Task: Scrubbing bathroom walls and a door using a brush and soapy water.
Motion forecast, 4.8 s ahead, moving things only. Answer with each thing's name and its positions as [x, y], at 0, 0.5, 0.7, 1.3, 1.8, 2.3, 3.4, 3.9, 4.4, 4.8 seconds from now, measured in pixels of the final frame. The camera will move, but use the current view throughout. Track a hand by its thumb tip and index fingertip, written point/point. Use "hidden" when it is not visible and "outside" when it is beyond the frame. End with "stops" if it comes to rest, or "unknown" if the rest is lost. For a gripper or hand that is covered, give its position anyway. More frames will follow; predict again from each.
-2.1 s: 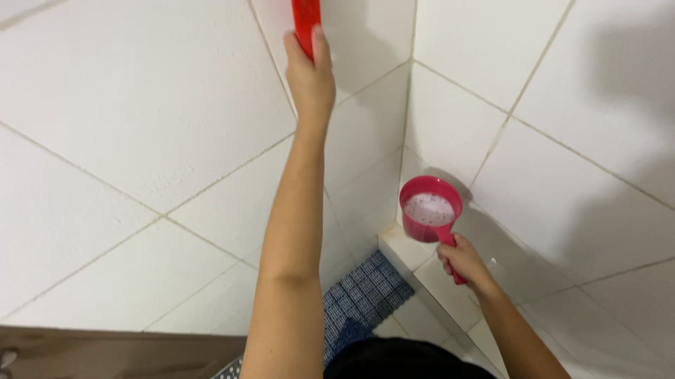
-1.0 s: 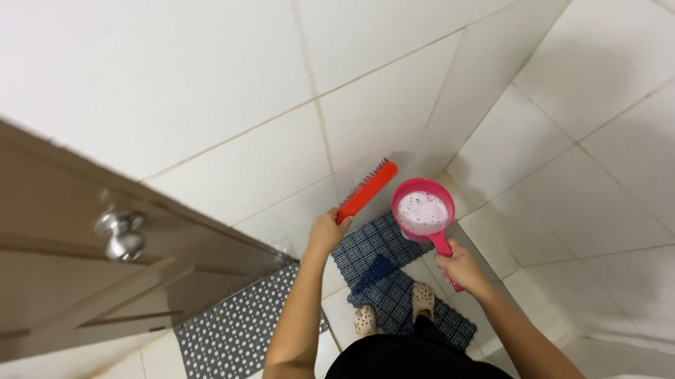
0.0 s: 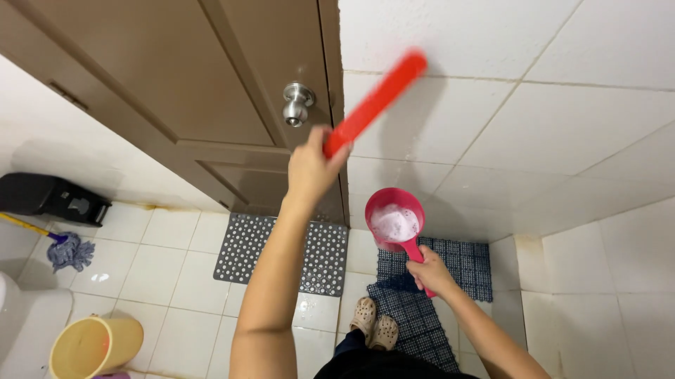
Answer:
red scrub brush: [361, 117] [376, 116] [431, 69] [223, 222] [120, 256] [177, 224] [121, 52] outside [165, 101] [271, 155]
pink plastic water dipper: [397, 223] [418, 224] [423, 226] [325, 227] [211, 227] [197, 218] [220, 158] [221, 176] [263, 180] [318, 187]
left hand: [350, 145]/[329, 132] [366, 134]/[351, 123] [411, 97]/[395, 91] [227, 239]/[215, 236] [119, 277]/[111, 274] [158, 227]/[163, 228] [132, 76]/[135, 82] outside [175, 119]/[179, 126] [277, 156]/[289, 167]
right hand: [409, 264]/[412, 260] [428, 265]/[429, 258] [429, 268]/[431, 262] [346, 261]/[346, 254] [242, 252]/[242, 246] [226, 242]/[226, 237] [229, 197]/[235, 193] [224, 213]/[230, 208] [267, 223]/[274, 213] [322, 228]/[332, 218]

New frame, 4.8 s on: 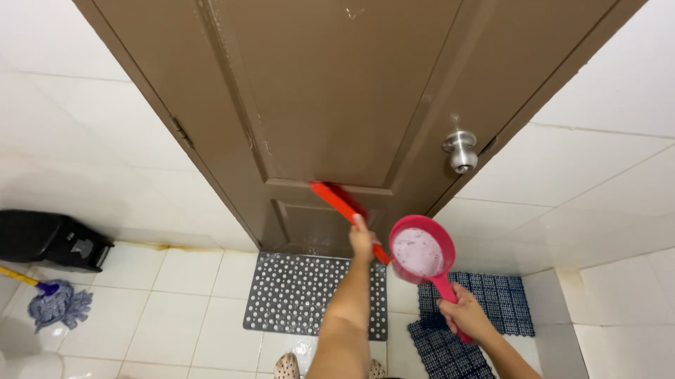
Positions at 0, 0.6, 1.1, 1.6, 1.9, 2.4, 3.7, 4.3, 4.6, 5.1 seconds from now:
red scrub brush: [348, 213] [409, 94] [367, 188] [272, 51] [349, 12] [323, 118] [336, 207] [308, 207] [276, 114] [297, 124]
pink plastic water dipper: [423, 253] [424, 254] [413, 243] [400, 252] [389, 255] [400, 250] [392, 260] [360, 252] [354, 243] [366, 255]
left hand: [356, 214]/[365, 224] [399, 126]/[384, 117] [360, 199]/[345, 188] [300, 73]/[305, 97] [353, 62]/[334, 81] [321, 144]/[313, 149] [325, 220]/[310, 216] [290, 209]/[272, 211] [258, 125]/[237, 130] [279, 135]/[262, 137]
right hand: [438, 299]/[443, 286] [437, 301]/[435, 289] [425, 287]/[423, 280] [410, 294]/[410, 284] [399, 299]/[399, 286] [409, 294]/[411, 290] [402, 306]/[403, 296] [378, 295]/[378, 284] [368, 286]/[368, 276] [371, 300]/[373, 292]

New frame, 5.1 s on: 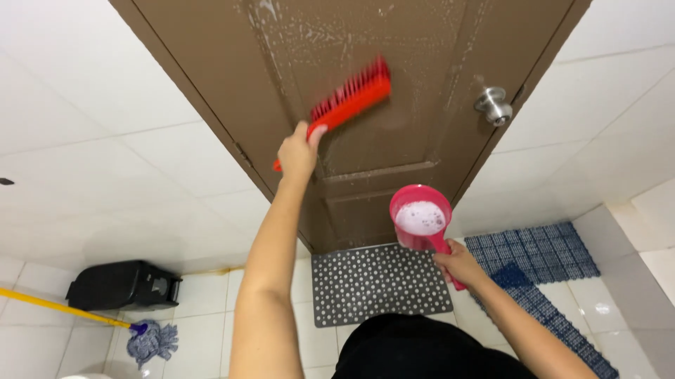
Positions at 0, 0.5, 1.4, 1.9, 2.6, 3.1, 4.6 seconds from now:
red scrub brush: [336, 114] [394, 115] [431, 140] [445, 150] [255, 87] [281, 169] [349, 147]
pink plastic water dipper: [421, 220] [436, 216] [507, 194] [507, 218] [436, 203] [373, 218] [410, 201]
left hand: [324, 127]/[308, 133] [382, 127]/[362, 130] unknown
right hand: [436, 258]/[436, 252] [453, 255]/[452, 249] [528, 233]/[526, 228] [528, 256]/[527, 250] [465, 236]/[464, 232] [398, 255]/[397, 249] [435, 235]/[435, 230]

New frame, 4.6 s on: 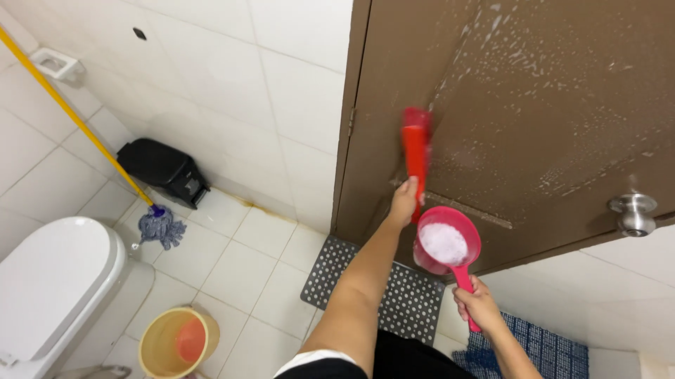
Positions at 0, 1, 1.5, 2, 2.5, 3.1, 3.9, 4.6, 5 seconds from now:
red scrub brush: [417, 163] [324, 133] [300, 94] [245, 74] [252, 49] [256, 99] [268, 191] [254, 79] [268, 80]
pink plastic water dipper: [447, 244] [397, 218] [373, 205] [334, 173] [309, 166] [306, 172] [286, 189] [304, 177] [298, 195]
left hand: [402, 177]/[412, 185] [330, 140]/[342, 152] [311, 109]/[319, 123] [261, 86]/[272, 101] [253, 71]/[251, 77] [255, 120]/[251, 126] [257, 188]/[257, 188] [238, 93]/[231, 91] [256, 82]/[244, 79]
right hand: [453, 289]/[456, 284] [418, 258]/[419, 252] [398, 242]/[400, 237] [355, 210]/[357, 205] [325, 204]/[327, 199] [321, 207]/[323, 203] [308, 223]/[309, 218] [309, 214]/[311, 208] [289, 232]/[294, 230]

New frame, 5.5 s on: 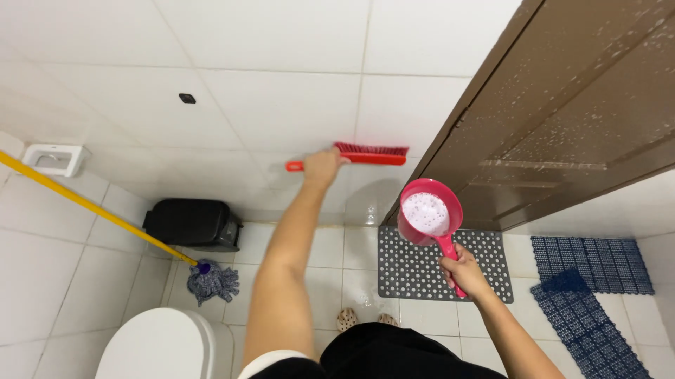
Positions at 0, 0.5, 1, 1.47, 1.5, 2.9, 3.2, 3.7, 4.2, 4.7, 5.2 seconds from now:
red scrub brush: [353, 158] [313, 125] [234, 74] [240, 129] [239, 123] [336, 138] [337, 166] [334, 179] [291, 153] [254, 141] [233, 148]
pink plastic water dipper: [430, 216] [401, 211] [346, 196] [317, 199] [319, 201] [383, 211] [385, 208] [372, 211] [338, 208] [315, 199] [300, 204]
left hand: [351, 161]/[336, 156] [303, 138]/[287, 139] [220, 98]/[205, 106] [230, 141]/[221, 138] [231, 139]/[224, 135] [324, 153]/[315, 143] [333, 171]/[325, 165] [332, 180]/[324, 179] [284, 160]/[275, 160] [244, 147]/[237, 146] [228, 159]/[222, 160]
right hand: [440, 262]/[443, 256] [417, 255]/[417, 248] [353, 244]/[357, 238] [319, 244]/[324, 241] [321, 246]/[326, 243] [379, 252]/[383, 247] [377, 245]/[381, 241] [361, 244]/[365, 241] [333, 242]/[337, 240] [311, 234]/[315, 231] [298, 237]/[303, 234]

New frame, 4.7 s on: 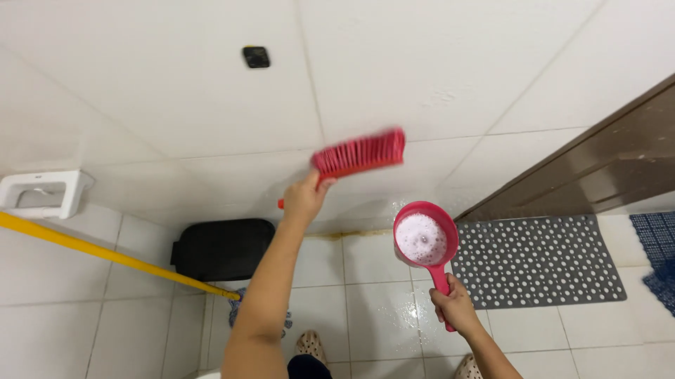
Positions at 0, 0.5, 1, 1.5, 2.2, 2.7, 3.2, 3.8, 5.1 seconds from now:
red scrub brush: [342, 167] [316, 182] [354, 262] [196, 117] [340, 45] outside outside outside [674, 43]
pink plastic water dipper: [426, 239] [411, 250] [378, 263] [409, 234] [382, 222] [380, 243] [416, 254] [584, 227] [645, 220]
left hand: [331, 179]/[317, 176] [313, 200]/[299, 200] [341, 266]/[335, 264] [252, 148]/[266, 159] [312, 85]/[292, 93] outside outside outside [661, 49]/[623, 33]
right hand: [431, 291]/[435, 286] [420, 302]/[422, 293] [415, 316]/[413, 304] [449, 299]/[451, 286] [417, 282]/[420, 272] [415, 299]/[419, 291] [456, 317]/[450, 302] [603, 297]/[603, 288] [650, 292]/[657, 285]

